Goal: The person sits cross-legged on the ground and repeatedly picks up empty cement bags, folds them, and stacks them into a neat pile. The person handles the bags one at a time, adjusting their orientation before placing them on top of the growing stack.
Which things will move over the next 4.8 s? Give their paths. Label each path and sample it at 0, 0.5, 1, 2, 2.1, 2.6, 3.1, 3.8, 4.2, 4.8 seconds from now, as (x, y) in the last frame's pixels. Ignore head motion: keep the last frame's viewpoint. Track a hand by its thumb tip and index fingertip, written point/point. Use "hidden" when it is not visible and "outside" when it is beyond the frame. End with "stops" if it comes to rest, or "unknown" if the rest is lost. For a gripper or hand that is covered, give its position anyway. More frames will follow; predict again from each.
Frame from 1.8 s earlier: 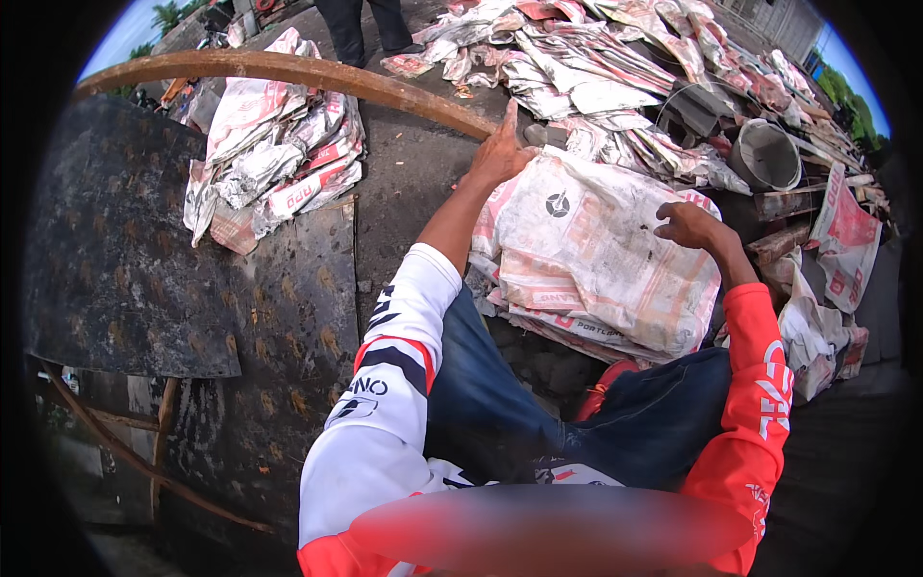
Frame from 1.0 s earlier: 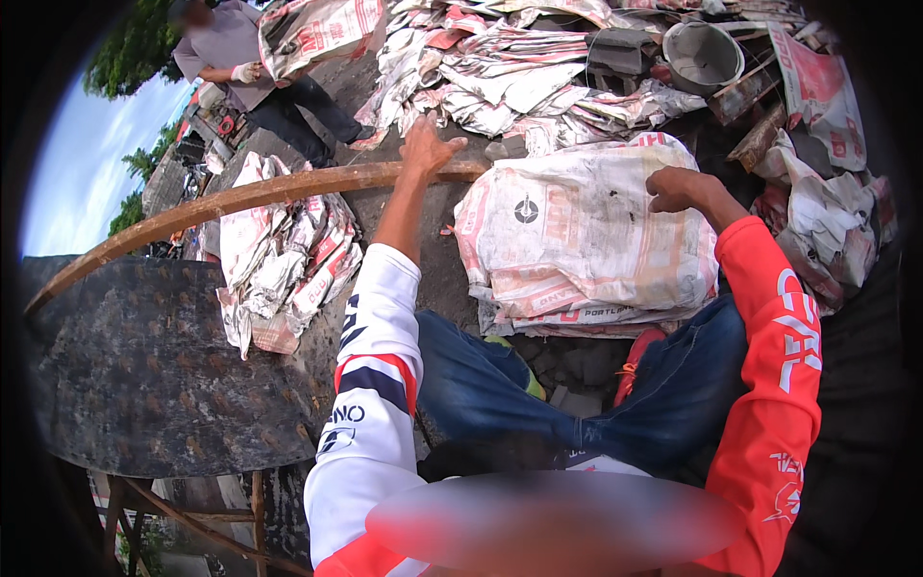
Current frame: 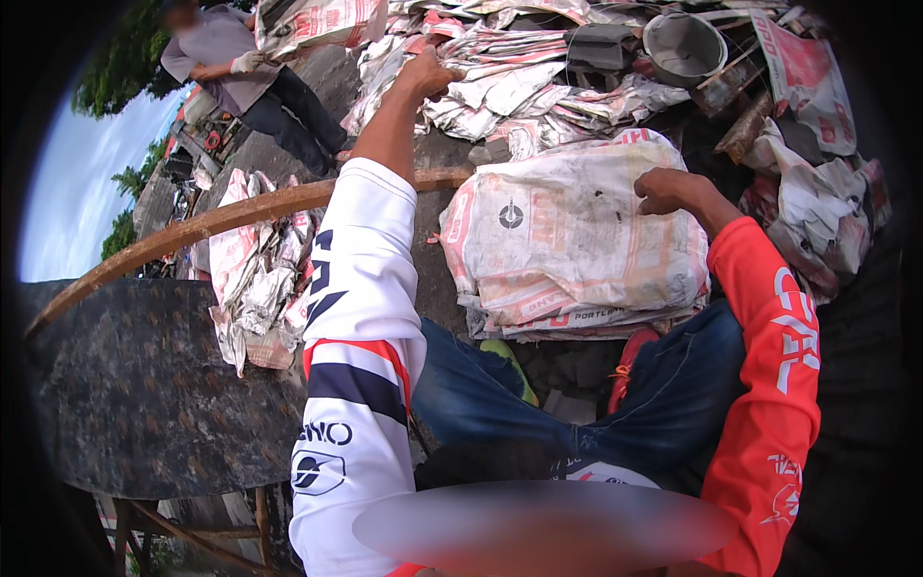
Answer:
left hand: (464, 79)/(439, 73) (447, 131)/(411, 111) (380, 165)/(343, 160) (457, 267)/(453, 271) (455, 265)/(450, 268) (459, 266)/(453, 270) (459, 268)/(454, 269) (459, 267)/(454, 268) (454, 265)/(449, 269) (375, 203)/(357, 210)

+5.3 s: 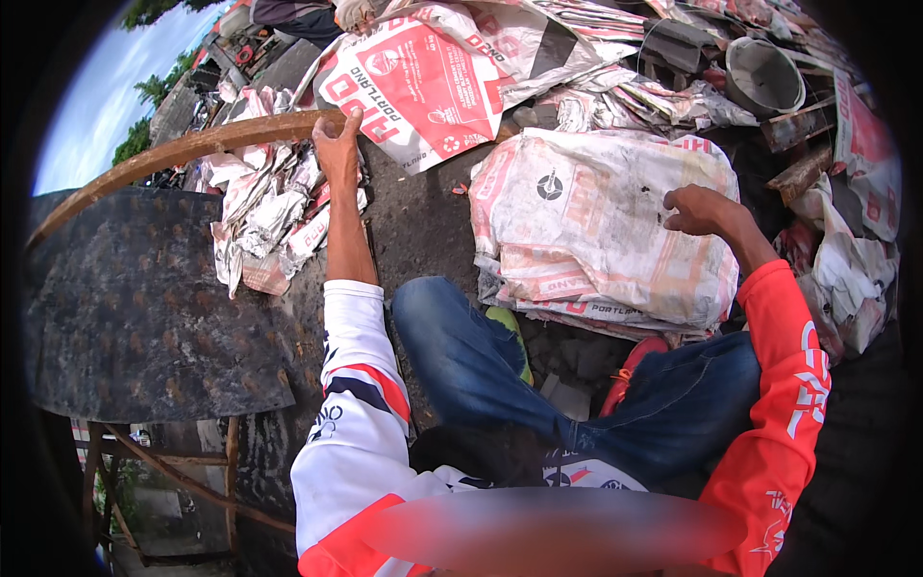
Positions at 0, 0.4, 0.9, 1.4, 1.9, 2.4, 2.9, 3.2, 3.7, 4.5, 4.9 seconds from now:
torn white and red Portland cement bag: (425, 89) (452, 138) (460, 128) (469, 160) (378, 294) (412, 386) stops
white cement bag with small red text: hidden hidden hidden hidden (435, 141) (435, 141) (433, 138) (415, 161) (378, 308) stops
cream cement bag with round black logo: hidden hidden hidden hidden hidden hidden (360, 80) (360, 80) (400, 190) (392, 234) (392, 234)
crumpled white cement bag with red panels: hidden hidden hidden hidden hidden hidden hidden (463, 86) (463, 86) (493, 110) (371, 127)
left hand: (360, 113)/(326, 119) (428, 129)/(396, 83) (450, 121)/(446, 67) (380, 206)/(378, 203) (348, 378)/(344, 380) (389, 300)/(380, 317) (412, 167)/(410, 171) (367, 195)/(369, 198) (289, 374)/(281, 378) (490, 151)/(481, 144) (291, 108)/(287, 107)
right hand: (671, 226)/(675, 211) (652, 234)/(650, 215) (640, 244)/(637, 225) (642, 235)/(640, 216) (643, 234)/(638, 214) (633, 235)/(627, 212) (645, 240)/(642, 219) (640, 236)/(636, 214) (634, 243)/(626, 217) (647, 246)/(640, 220) (634, 232)/(628, 209)

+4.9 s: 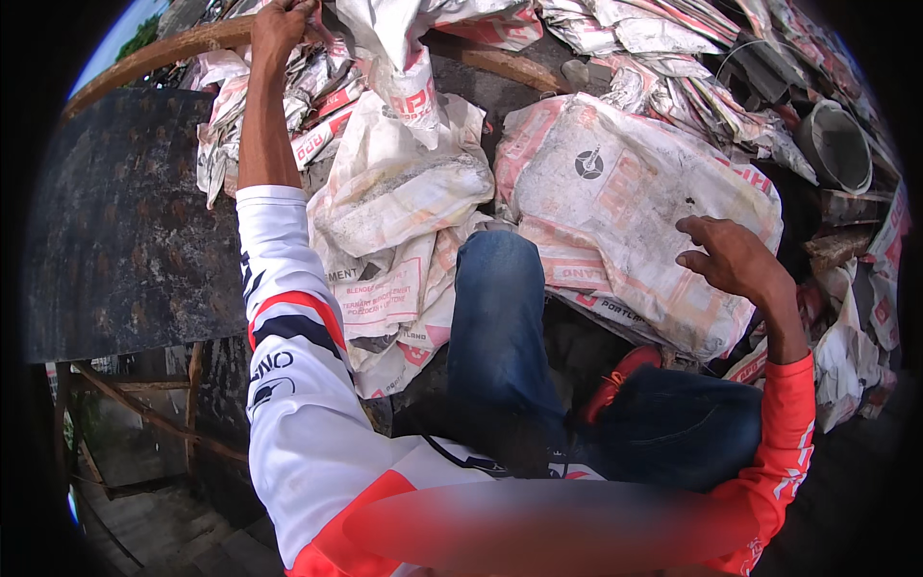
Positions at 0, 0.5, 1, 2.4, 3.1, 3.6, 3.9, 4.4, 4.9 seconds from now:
crumpled white cement bag with red panels: (411, 43) (408, 153) (425, 110) stops
white cement bag with dark stripe and round logo: hidden hidden hidden (394, 186) (485, 185) stops
crumpled pink and white cement bag: hidden hidden hidden (541, 49) (529, 36) (366, 164) (352, 213) (387, 164) (387, 164)
left hand: (310, 5)/(305, 3) (370, 255)/(369, 243) (404, 25)/(379, 17) (288, 282)/(284, 260) (466, 47)/(457, 41) (381, 227)/(345, 178) (411, 275)/(381, 234) (496, 101)/(492, 107) (514, 81)/(505, 84)
right hand: (686, 263)/(685, 233) (677, 259)/(679, 231) (675, 257)/(676, 228) (675, 267)/(677, 245) (674, 268)/(674, 239) (662, 262)/(668, 243) (667, 267)/(672, 249) (684, 263)/(681, 227) (710, 287)/(710, 255)

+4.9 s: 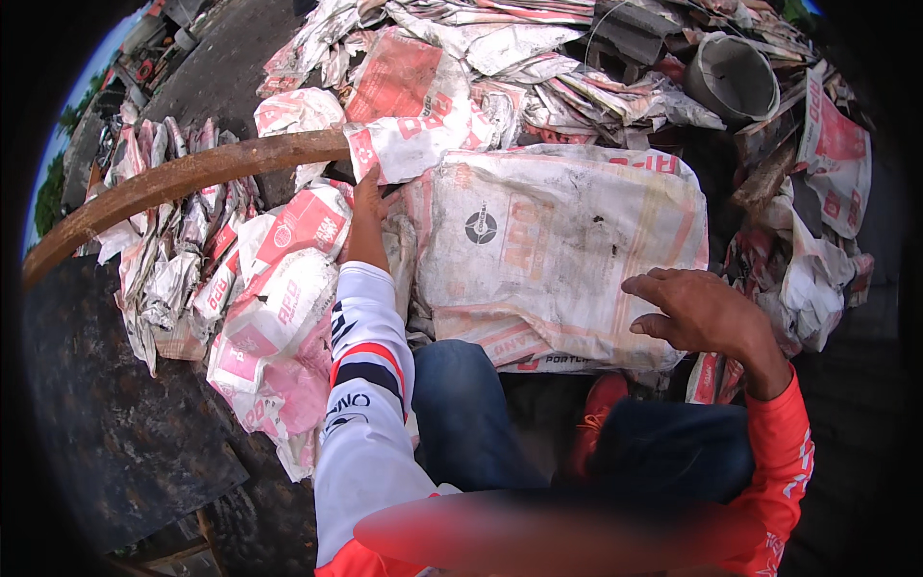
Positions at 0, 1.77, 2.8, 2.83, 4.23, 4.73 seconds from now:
white cement bag with dark stripe and round logo: (401, 260) (401, 260) (395, 269) (387, 267) (469, 279) (487, 312)
APO cement bag with large red panel: (411, 104) (618, 323) (583, 428) stops
left hand: (378, 161)/(373, 165) (344, 10)/outside (371, 286)/(366, 275) (357, 271)/(351, 262) (333, 262)/(307, 274) (436, 208)/(416, 190)
right hand: (646, 329)/(636, 290) (766, 205)/(745, 197) (718, 281)/(716, 285) (728, 278)/(725, 281) (625, 227)/(633, 222) (605, 361)/(591, 343)

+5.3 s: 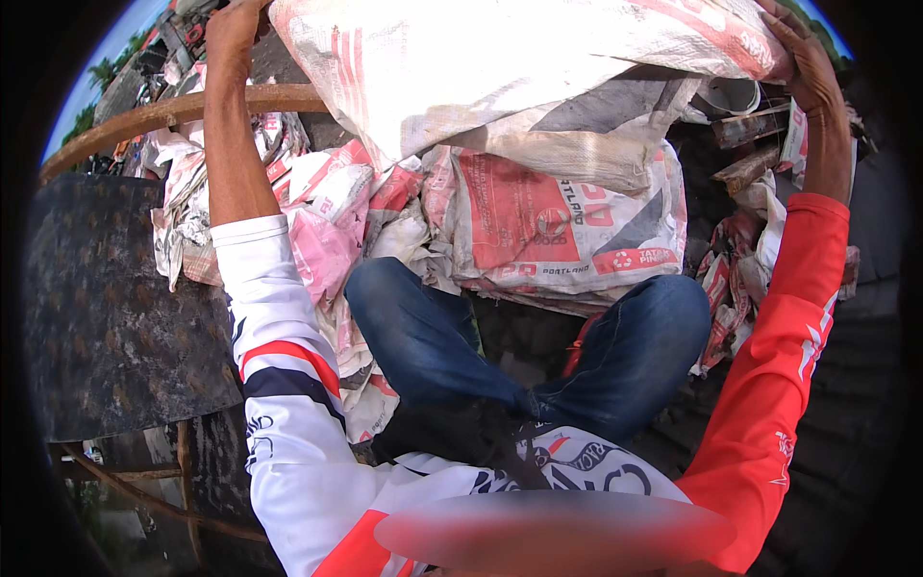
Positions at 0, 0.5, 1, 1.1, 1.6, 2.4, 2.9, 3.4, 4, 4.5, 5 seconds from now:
white cement bag with dark stripe and round logo: (519, 72) (563, 85) (595, 91) (588, 121) (570, 205) (561, 197) (555, 209) (567, 280) stops
white APO Portland bag with red border: hidden hidden hidden hidden hidden hidden hidden hidden (425, 37) (393, 123) (733, 63)
left hand: (264, 4)/(270, 9) (372, 23)/(368, 38) (332, 36)/(327, 50) (392, 151)/(381, 163) (467, 195)/(444, 202) (501, 246)/(480, 204) (502, 266)/(488, 228) (448, 144)/(427, 145) outside/(328, 5) (247, 27)/(250, 28) outside
right hand: (773, 21)/(767, 13) (749, 47)/(749, 43) (831, 118)/(835, 99) (790, 194)/(798, 171) (698, 254)/(711, 251) (621, 243)/(634, 212) (595, 250)/(604, 230) (673, 195)/(674, 176) (591, 93)/(605, 44) (489, 23)/(500, 19) outside

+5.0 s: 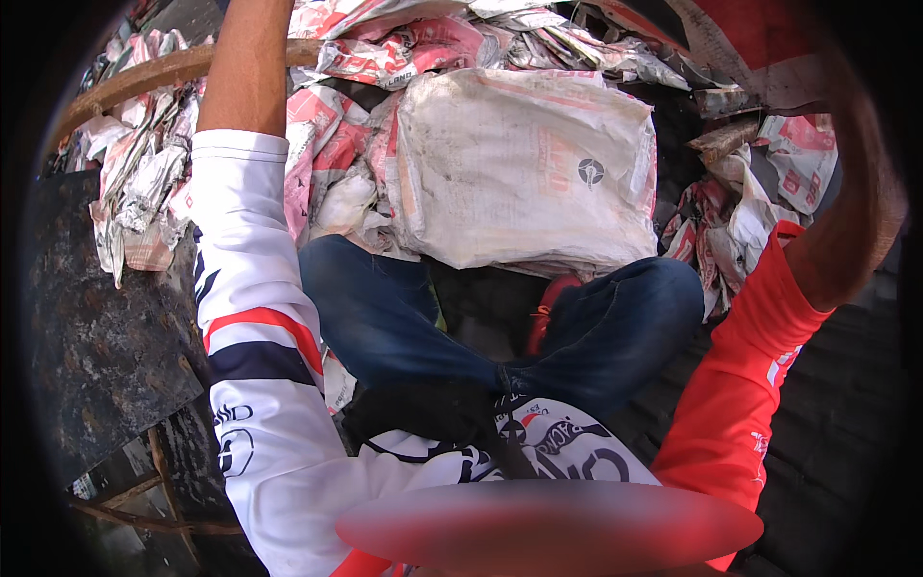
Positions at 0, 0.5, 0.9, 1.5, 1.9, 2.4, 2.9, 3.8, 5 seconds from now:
white APO Portland bag with red border: (750, 50) (501, 136) (510, 127) (521, 156) (502, 155) (498, 168) (506, 183) (506, 183) hidden
pink-stained white Portland cement bag: hidden hidden hidden hidden hidden (419, 9) outside (465, 67) (529, 154)

